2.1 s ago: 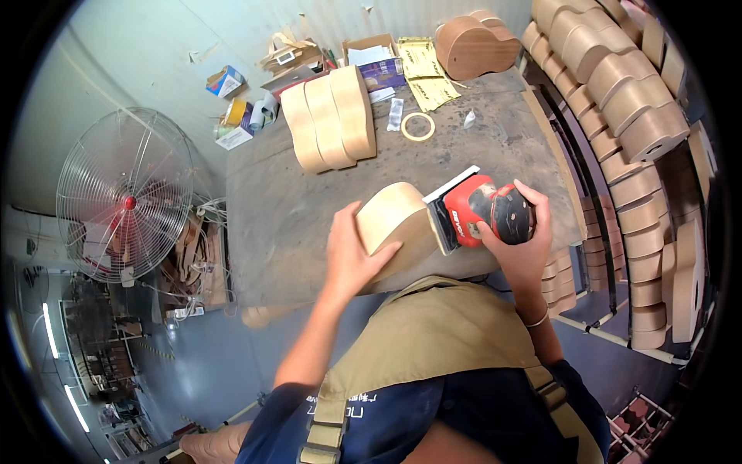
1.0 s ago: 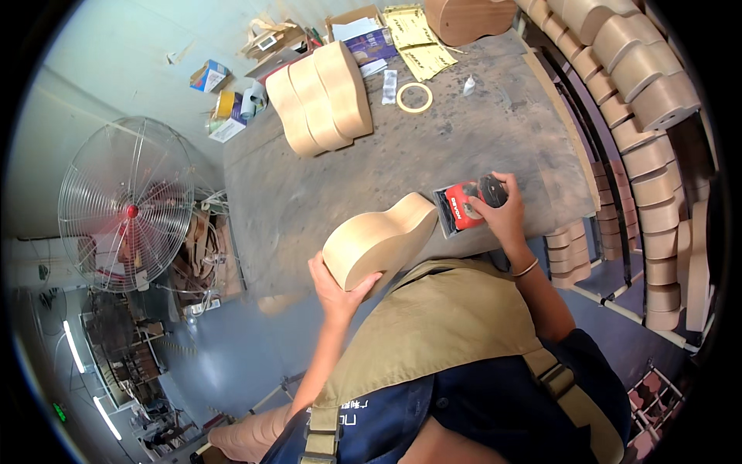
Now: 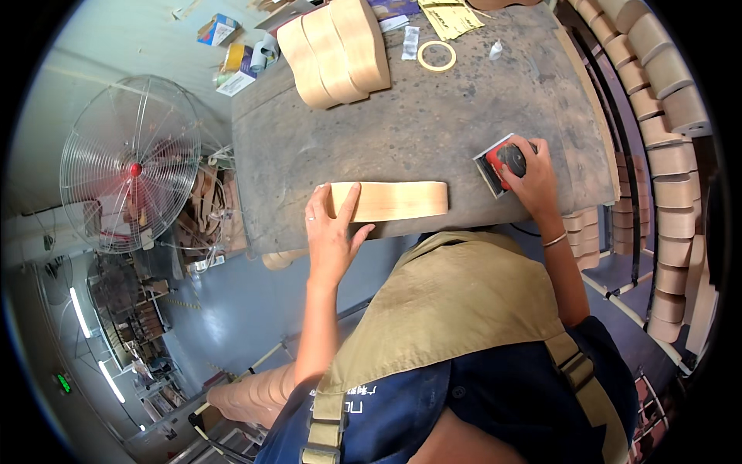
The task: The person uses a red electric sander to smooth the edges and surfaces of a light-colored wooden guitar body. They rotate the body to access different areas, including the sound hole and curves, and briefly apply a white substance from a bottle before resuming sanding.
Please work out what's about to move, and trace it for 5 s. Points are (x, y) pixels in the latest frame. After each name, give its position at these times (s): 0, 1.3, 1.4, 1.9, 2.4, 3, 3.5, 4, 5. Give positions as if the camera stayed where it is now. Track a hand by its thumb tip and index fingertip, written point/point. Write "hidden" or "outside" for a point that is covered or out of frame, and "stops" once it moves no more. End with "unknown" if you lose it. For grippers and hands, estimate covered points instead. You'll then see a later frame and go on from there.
red electric sander: (501, 164) (509, 138) (509, 138) (509, 138) (509, 138) (509, 138) (509, 138) (509, 138) (505, 143)
light wooden guitar body: (383, 201) (384, 202) (382, 201) (387, 183) (407, 173) (429, 181) (445, 184) (457, 186) (268, 110)
left hand: (366, 229)/(357, 188) (372, 222)/(325, 179) (369, 222)/(322, 182) (332, 195)/(338, 183) (397, 213)/(364, 161) (413, 213)/(381, 169) (432, 215)/(397, 174) (426, 211)/(406, 175) (283, 133)/(260, 141)
right hand: (508, 167)/(512, 139) (431, 222)/(424, 182) (432, 221)/(425, 182) (440, 177)/(439, 156) (432, 188)/(444, 103) (455, 199)/(451, 142) (476, 189)/(475, 142) (494, 188)/(493, 146) (508, 143)/(521, 113)

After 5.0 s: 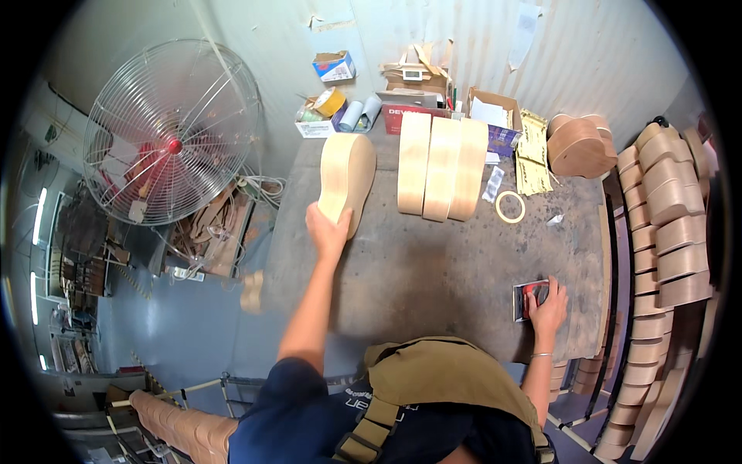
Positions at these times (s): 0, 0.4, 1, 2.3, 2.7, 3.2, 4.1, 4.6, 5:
red electric sander: (532, 298) (532, 299) (533, 299) (569, 326) (571, 331) (550, 312) (542, 339) (511, 407) (522, 390)
light wooden guitar body: (345, 180) (360, 141) (358, 147) stops
light wooden guitar body: (413, 162) (413, 162) (406, 153) (484, 316) (484, 319) (426, 298) (454, 310) (477, 354) (477, 351)
left hand: (347, 210)/(321, 204) (368, 168)/(337, 161) (427, 187)/(387, 171) (457, 313)/(466, 255) (461, 303)/(473, 263) (436, 274)/(435, 240) (473, 285)/(486, 256) (501, 344)/(526, 327) (493, 344)/(518, 334)
right hand: (531, 297)/(551, 276) (533, 299)/(553, 280) (537, 296)/(556, 278) (581, 318)/(571, 312) (583, 331)/(573, 323) (566, 313)/(563, 309) (556, 347)/(558, 347) (516, 417)/(514, 424) (523, 394)/(521, 402)

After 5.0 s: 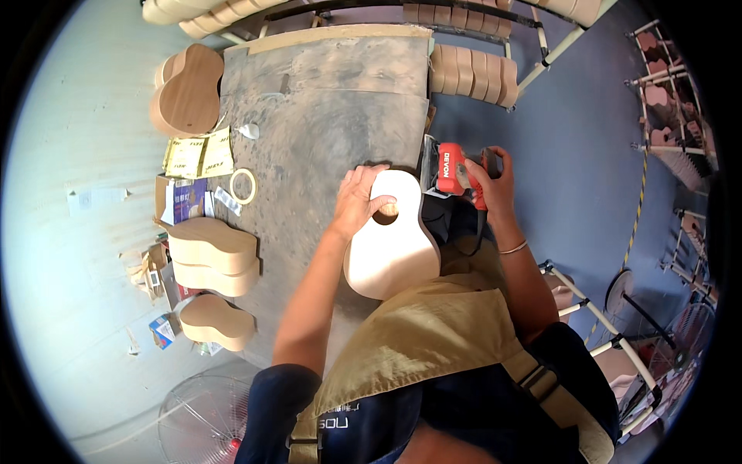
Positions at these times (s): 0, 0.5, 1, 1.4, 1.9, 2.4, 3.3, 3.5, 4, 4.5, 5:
red electric sander: (457, 168) (423, 139) (442, 152) (409, 137) (441, 149) (437, 149) (443, 181) (443, 185) (487, 179) (490, 200) (497, 197)
light wooden guitar body: (391, 235) (393, 238) (394, 236) (393, 237) (392, 238) (393, 237) (397, 229) (398, 229) (360, 201) (356, 205) (359, 197)
left hand: (394, 201)/(385, 167) (395, 201)/(379, 171) (395, 199)/(378, 171) (393, 200)/(376, 171) (394, 199)/(377, 170) (393, 198)/(376, 171) (385, 186)/(365, 165) (384, 185)/(363, 165) (320, 180)/(298, 183) (401, 231)/(368, 166) (421, 182)/(387, 149)
right hand: (468, 160)/(486, 153) (427, 134)/(448, 107) (445, 145)/(468, 126) (416, 134)/(436, 105) (443, 146)/(468, 126) (438, 152)/(469, 128) (445, 186)/(478, 164) (447, 187)/(473, 160) (492, 182)/(521, 163) (501, 204)/(527, 186) (508, 200)/(532, 177)

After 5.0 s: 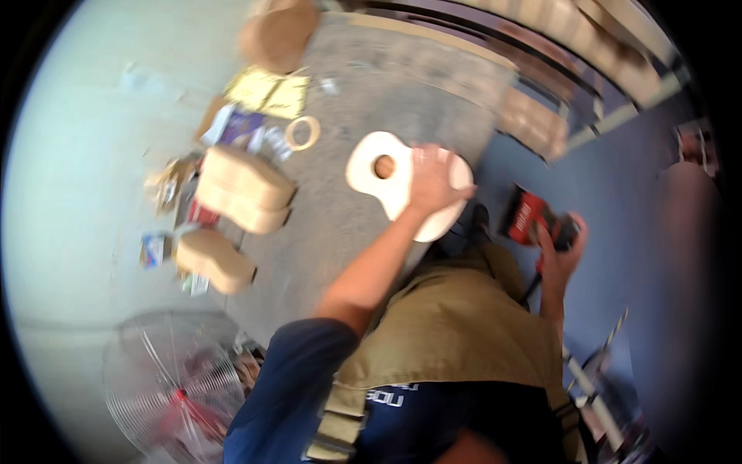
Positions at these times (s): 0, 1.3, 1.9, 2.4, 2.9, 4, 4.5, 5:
red electric sander: (534, 222) (429, 124) (415, 124) (408, 124) (407, 124) (395, 119) stops
light wooden guitar body: (215, 260) (215, 260) (215, 260) (215, 260) (215, 260) (212, 255) (210, 252) (201, 251)
light wooden guitar body: (412, 182) (381, 195) (303, 283) (216, 267) (230, 217) stops
left hand: (471, 189)/(452, 150) (381, 228)/(367, 237) (317, 323)/(300, 329) (243, 272)/(235, 294) (275, 216)/(254, 233) (244, 258)/(226, 276) (245, 256)/(221, 268) (233, 249)/(205, 244)
right hand: (544, 226)/(567, 215) (435, 119)/(413, 92) (424, 118)/(404, 88) (414, 117)/(403, 87) (411, 117)/(404, 89) (393, 109)/(391, 83) stops

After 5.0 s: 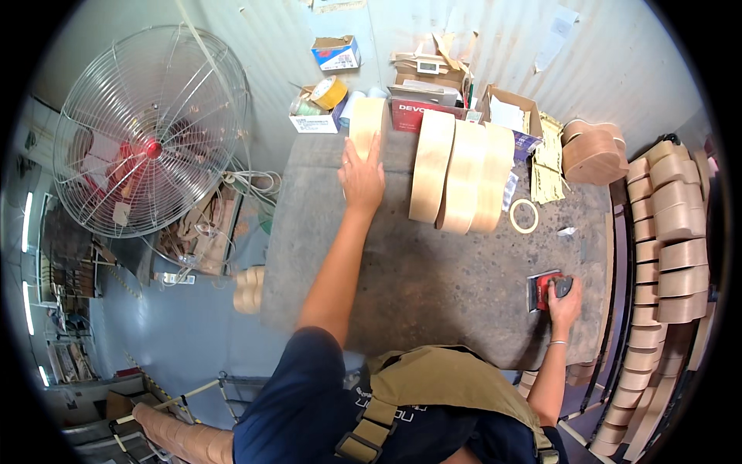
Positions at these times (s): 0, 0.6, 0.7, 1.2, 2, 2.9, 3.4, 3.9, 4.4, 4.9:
light wooden guitar body: (368, 132) (367, 133) (368, 133) (366, 136) (366, 161) (394, 165) (397, 158) stops
left hand: (378, 167)/(376, 133) (378, 167)/(377, 138) (378, 168)/(377, 139) (376, 176)/(365, 146) (341, 197)/(355, 192) (404, 219)/(378, 194) (413, 219)/(394, 184) (418, 243)/(384, 216) (458, 298)/(451, 264) (500, 330)/(509, 306)
right hand: (553, 284)/(571, 276) (552, 285)/(570, 276) (553, 284)/(570, 276) (552, 284)/(570, 276) (552, 286)/(569, 277) (462, 255)/(479, 216) (443, 234)/(449, 197) (465, 240)/(492, 202) (610, 385)/(632, 397) (626, 423)/(652, 416)

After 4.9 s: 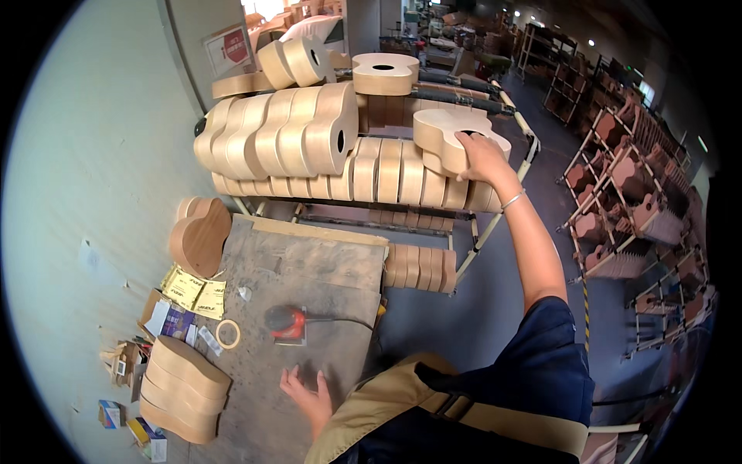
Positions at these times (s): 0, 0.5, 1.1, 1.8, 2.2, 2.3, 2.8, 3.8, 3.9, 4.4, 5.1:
red electric sander: (285, 324) (285, 324) (285, 324) (288, 327) (323, 333) (327, 337) (332, 333) (250, 414) (249, 411) (250, 406) (264, 405)
light wooden guitar body: (459, 137) (412, 181) (247, 374) (287, 449) (282, 441) (280, 434) (280, 412) (278, 425) (277, 423) (275, 427) (273, 439)
left hand: (318, 376)/(294, 368) (327, 371)/(309, 362) (266, 433)/(242, 428) outside (281, 458)/outside (275, 450)/(232, 453) (278, 424)/(230, 406) (284, 413)/(234, 408) (284, 414)/(234, 409) (284, 421)/(234, 421) (282, 437)/(234, 444)
right hand: (462, 180)/(458, 136) (419, 268)/(415, 229) (313, 402)/(294, 365) (284, 326)/(270, 305) (320, 306)/(313, 303) (325, 306)/(314, 311) (332, 301)/(309, 310) (284, 403)/(242, 421) (283, 402)/(241, 420) (272, 391)/(235, 406) (276, 397)/(243, 386)

